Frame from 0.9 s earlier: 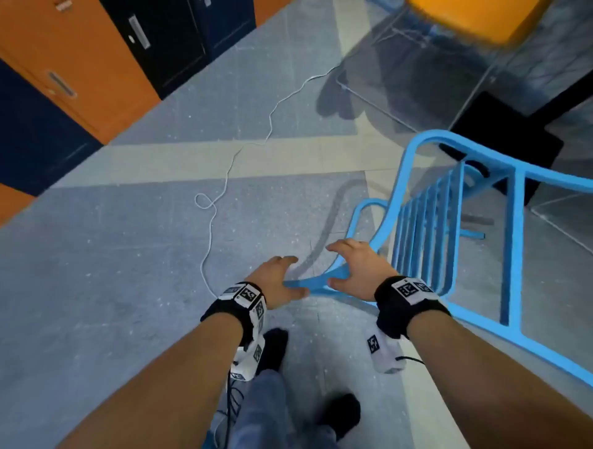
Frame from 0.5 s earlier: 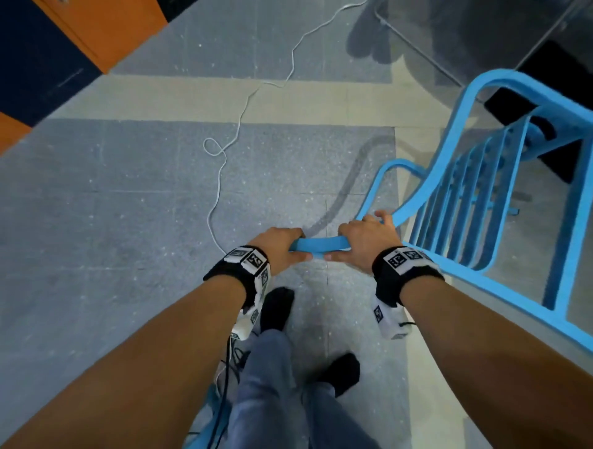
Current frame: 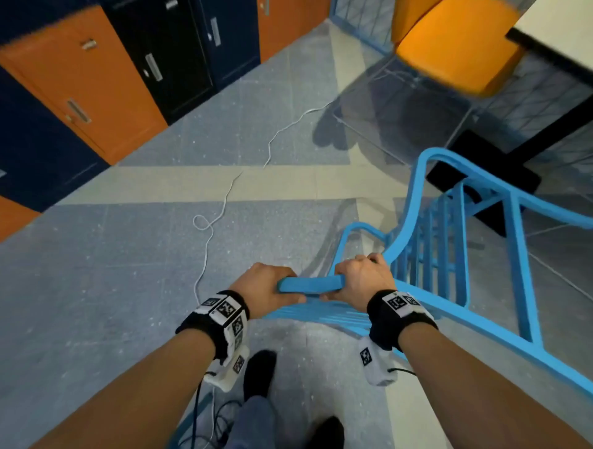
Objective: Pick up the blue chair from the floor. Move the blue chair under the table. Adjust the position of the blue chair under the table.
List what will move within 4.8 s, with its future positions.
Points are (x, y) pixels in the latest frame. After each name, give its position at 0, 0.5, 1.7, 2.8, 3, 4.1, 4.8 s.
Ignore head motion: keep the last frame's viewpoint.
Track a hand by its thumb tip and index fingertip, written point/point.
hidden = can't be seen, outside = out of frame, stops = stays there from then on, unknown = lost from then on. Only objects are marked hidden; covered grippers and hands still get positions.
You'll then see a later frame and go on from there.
blue slatted armchair: (434, 252) outside outside outside outside outside outside
left hand: (303, 299)/(294, 290) (480, 325)/(461, 307) outside outside outside (590, 355)/(521, 321) outside/(539, 242)
right hand: (318, 298)/(342, 289) outside outside outside outside outside outside

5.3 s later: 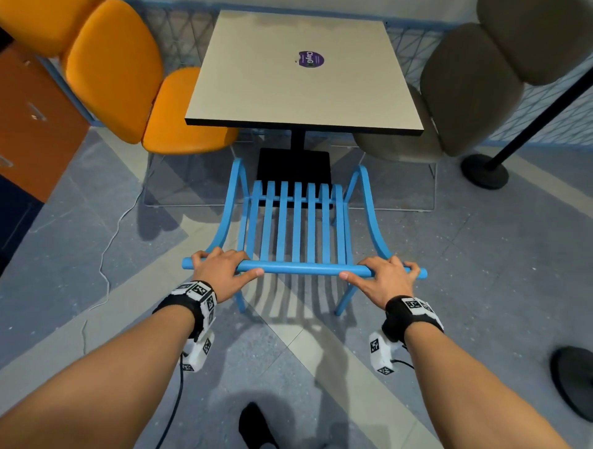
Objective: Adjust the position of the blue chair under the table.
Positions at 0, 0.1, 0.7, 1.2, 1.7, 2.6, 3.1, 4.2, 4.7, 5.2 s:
blue slatted armchair: (296, 230) (296, 226) (302, 217) (307, 224) (307, 235) (308, 205) (303, 197) (315, 198) stops
left hand: (261, 268)/(242, 273) (257, 262)/(239, 268) (267, 253)/(247, 261) (265, 258)/(248, 262) (286, 277)/(268, 275) (278, 239)/(264, 243) (274, 227)/(258, 232) (286, 232)/(268, 236) (281, 227)/(263, 231) (276, 226)/(258, 231)
right hand: (343, 271)/(358, 275) (339, 268)/(355, 274) (346, 255)/(361, 260) (349, 265)/(361, 271) (358, 274)/(370, 278) (348, 239)/(360, 247) (343, 229)/(354, 236) (358, 230)/(365, 236) (353, 228)/(362, 234) (349, 229)/(357, 236)

